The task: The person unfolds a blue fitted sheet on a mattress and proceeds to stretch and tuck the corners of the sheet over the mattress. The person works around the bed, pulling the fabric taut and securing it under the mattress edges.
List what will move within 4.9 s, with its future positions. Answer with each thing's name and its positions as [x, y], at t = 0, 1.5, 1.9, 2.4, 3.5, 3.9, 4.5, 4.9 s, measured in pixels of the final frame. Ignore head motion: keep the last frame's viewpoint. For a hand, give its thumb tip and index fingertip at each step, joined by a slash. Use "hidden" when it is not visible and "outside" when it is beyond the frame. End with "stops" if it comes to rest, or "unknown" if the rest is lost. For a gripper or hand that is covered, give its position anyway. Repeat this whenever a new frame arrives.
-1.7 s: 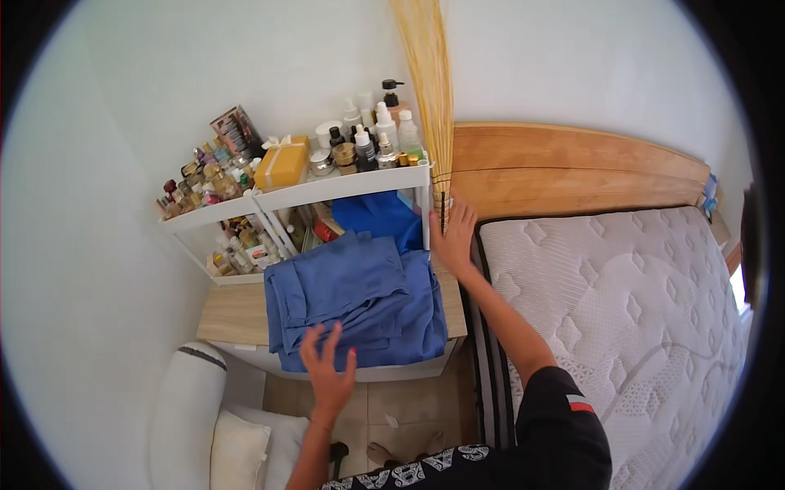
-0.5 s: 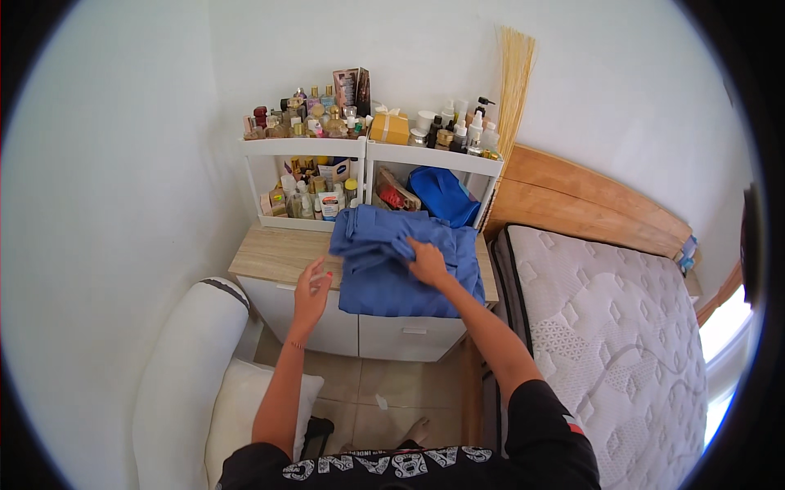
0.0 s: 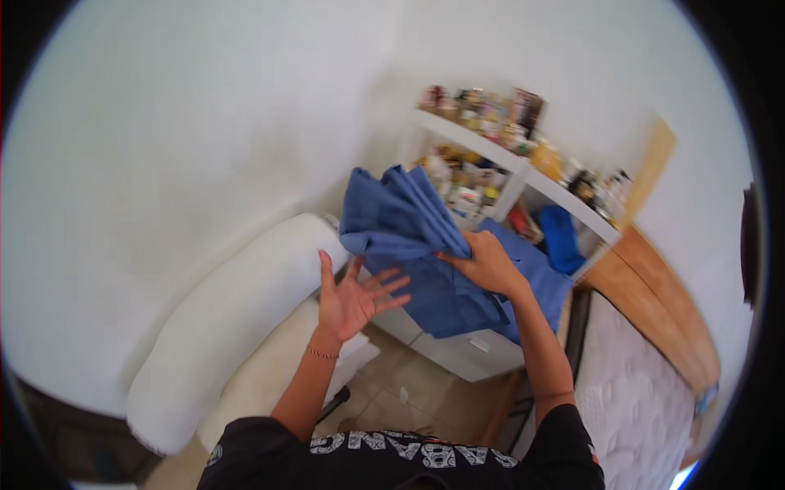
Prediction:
folded blue pillowcases: [420, 251] [249, 282] [249, 282] [249, 282] hidden hidden hidden hidden
blue fitted sheet: [530, 276] [510, 285] [523, 285] [506, 298] [628, 400] [612, 485] [601, 479] [605, 438]
left hand: [320, 253]/[378, 248] [361, 289]/[359, 259] [420, 317]/[422, 299] [474, 298]/[443, 277] [567, 409]/[590, 373] outside outside [654, 363]/[642, 356]
right hand: [444, 262]/[443, 241] [471, 320]/[489, 282] [514, 322]/[529, 295] [523, 317]/[555, 307] [629, 457]/[641, 463] outside outside outside

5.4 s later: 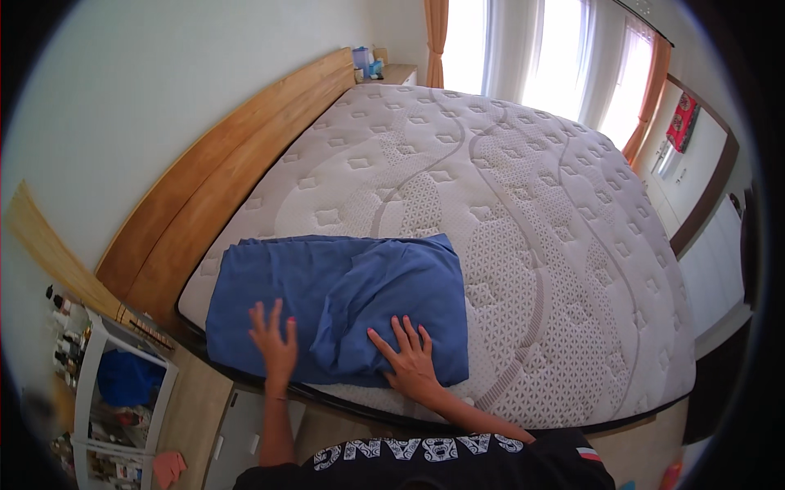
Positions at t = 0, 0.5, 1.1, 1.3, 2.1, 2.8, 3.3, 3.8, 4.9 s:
blue fitted sheet: [337, 309] [403, 305] [404, 307] [403, 309] [432, 310] [424, 352] [412, 356] [412, 354] [444, 342]
left hand: [292, 322]/[278, 302] [386, 327]/[379, 300] [399, 276]/[387, 252] [401, 266]/[386, 242] [363, 336]/[368, 326] [403, 484]/[396, 465] [361, 394]/[342, 363] [397, 396]/[392, 361] [473, 312]/[488, 303]
right hand: [385, 366]/[373, 333] [573, 360]/[577, 357] [477, 272]/[486, 252] [481, 252]/[493, 243] [511, 375]/[515, 371] [515, 415]/[512, 395] [495, 409]/[509, 376] [492, 420]/[498, 410] [525, 412]/[539, 392]

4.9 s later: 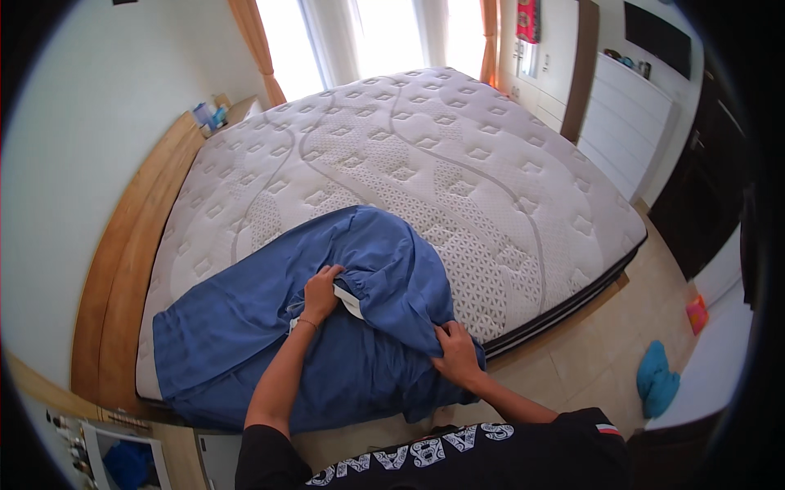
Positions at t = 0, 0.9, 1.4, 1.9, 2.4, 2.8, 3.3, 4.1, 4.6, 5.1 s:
blue fitted sheet: [321, 321] [302, 335] [305, 344] [311, 341] [306, 357] [277, 314] [329, 298] [493, 190] [357, 78] [287, 133]
left hand: [333, 284]/[343, 270] [348, 298]/[342, 267] [329, 265]/[336, 246] [327, 288]/[335, 268] [284, 238]/[285, 216] [145, 92]/[147, 69] unknown
right hand: [431, 349]/[434, 326] [455, 331]/[454, 322] [441, 363]/[458, 340] [429, 391]/[438, 351] [484, 363]/[493, 343] [380, 380]/[401, 352] [464, 364]/[488, 322] [695, 116]/[675, 110] outside [426, 17]/[422, 11]

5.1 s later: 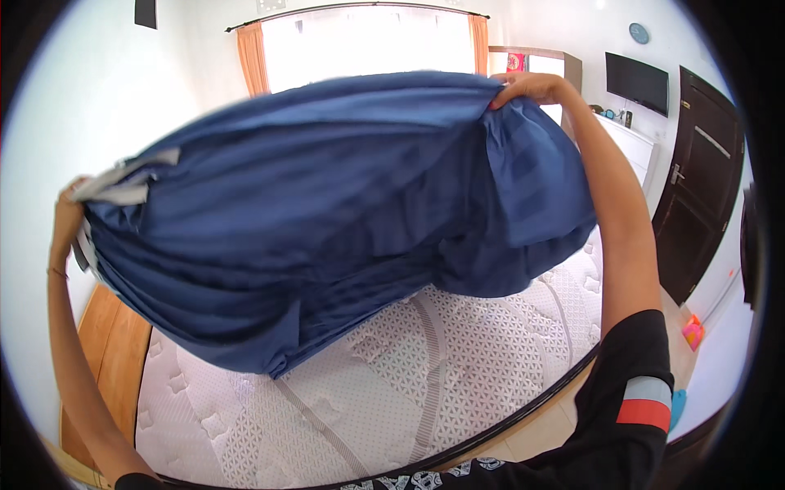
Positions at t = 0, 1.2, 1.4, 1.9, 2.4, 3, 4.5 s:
blue fitted sheet: [337, 208] [369, 304] [364, 308] [399, 308] [403, 319] [397, 338] [357, 348]
left hand: [78, 194]/[89, 182] [281, 388]/[260, 364] [270, 393]/[241, 393] [247, 387]/[261, 376] [258, 380]/[239, 376] [339, 447]/[347, 419] [311, 449]/[286, 429]
right hand: [493, 106]/[481, 95] [465, 238]/[463, 232] [515, 231]/[509, 226] [610, 250]/[606, 248] [592, 276]/[594, 268] [364, 418]/[348, 399] [343, 416]/[346, 413]

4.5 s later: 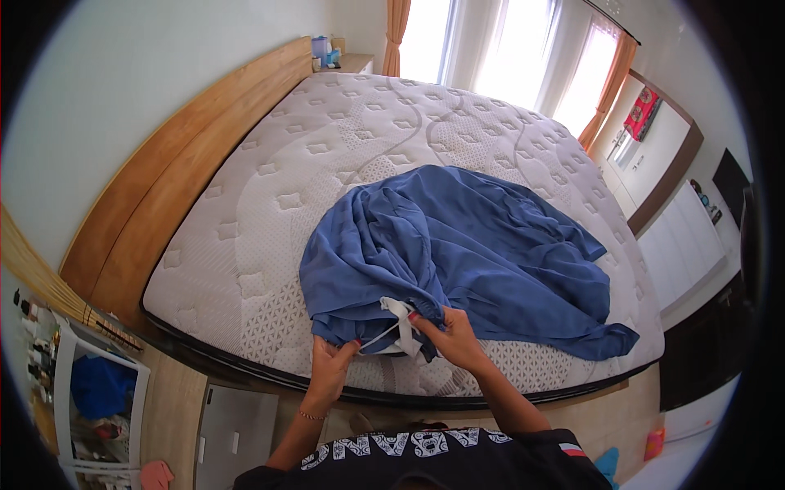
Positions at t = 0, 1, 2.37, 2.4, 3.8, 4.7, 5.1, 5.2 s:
blue fitted sheet: [454, 260] [481, 282] [486, 276] stops
left hand: [356, 343]/[336, 314] [320, 364]/[305, 327] [390, 362]/[367, 320] stops
right hand: [414, 320]/[413, 319] [536, 305]/[536, 297] [472, 336]/[494, 319] [472, 336]/[494, 318] [475, 337]/[495, 318] stops

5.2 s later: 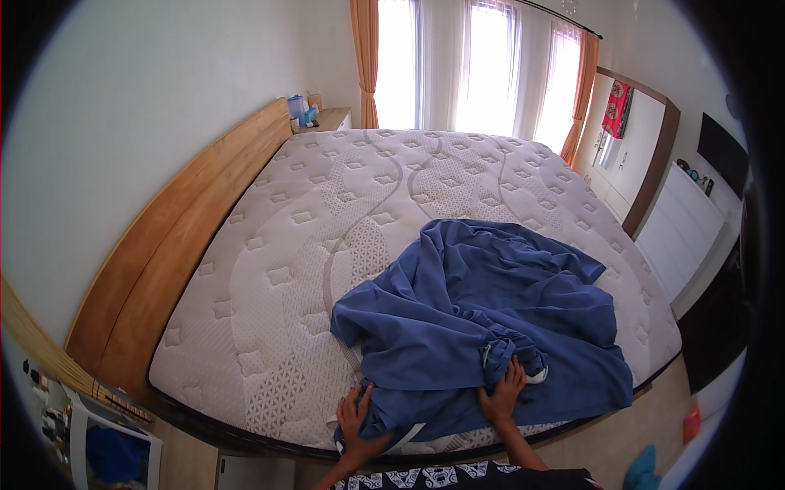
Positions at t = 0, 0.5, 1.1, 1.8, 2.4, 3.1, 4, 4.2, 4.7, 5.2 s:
blue fitted sheet: [480, 325] [481, 322] [486, 325] [503, 315] [510, 335] [431, 294] [382, 323] [377, 309] [399, 330] [399, 330]
left hand: [396, 424]/[369, 390] [394, 418]/[372, 385] [381, 410]/[359, 382] [352, 431]/[333, 409] [374, 417]/[346, 403] [168, 211]/[164, 211] [200, 339]/[192, 327] [173, 346]/[170, 335] [269, 377]/[239, 368] [292, 373]/[274, 369]
right hand: [482, 390]/[501, 361] [487, 371]/[503, 355] [463, 364]/[478, 308] [582, 166]/[570, 164] [581, 323]/[569, 287] [584, 293]/[575, 273] [448, 368]/[447, 363] [505, 314]/[505, 317] [470, 334]/[469, 311] [421, 360]/[421, 337]

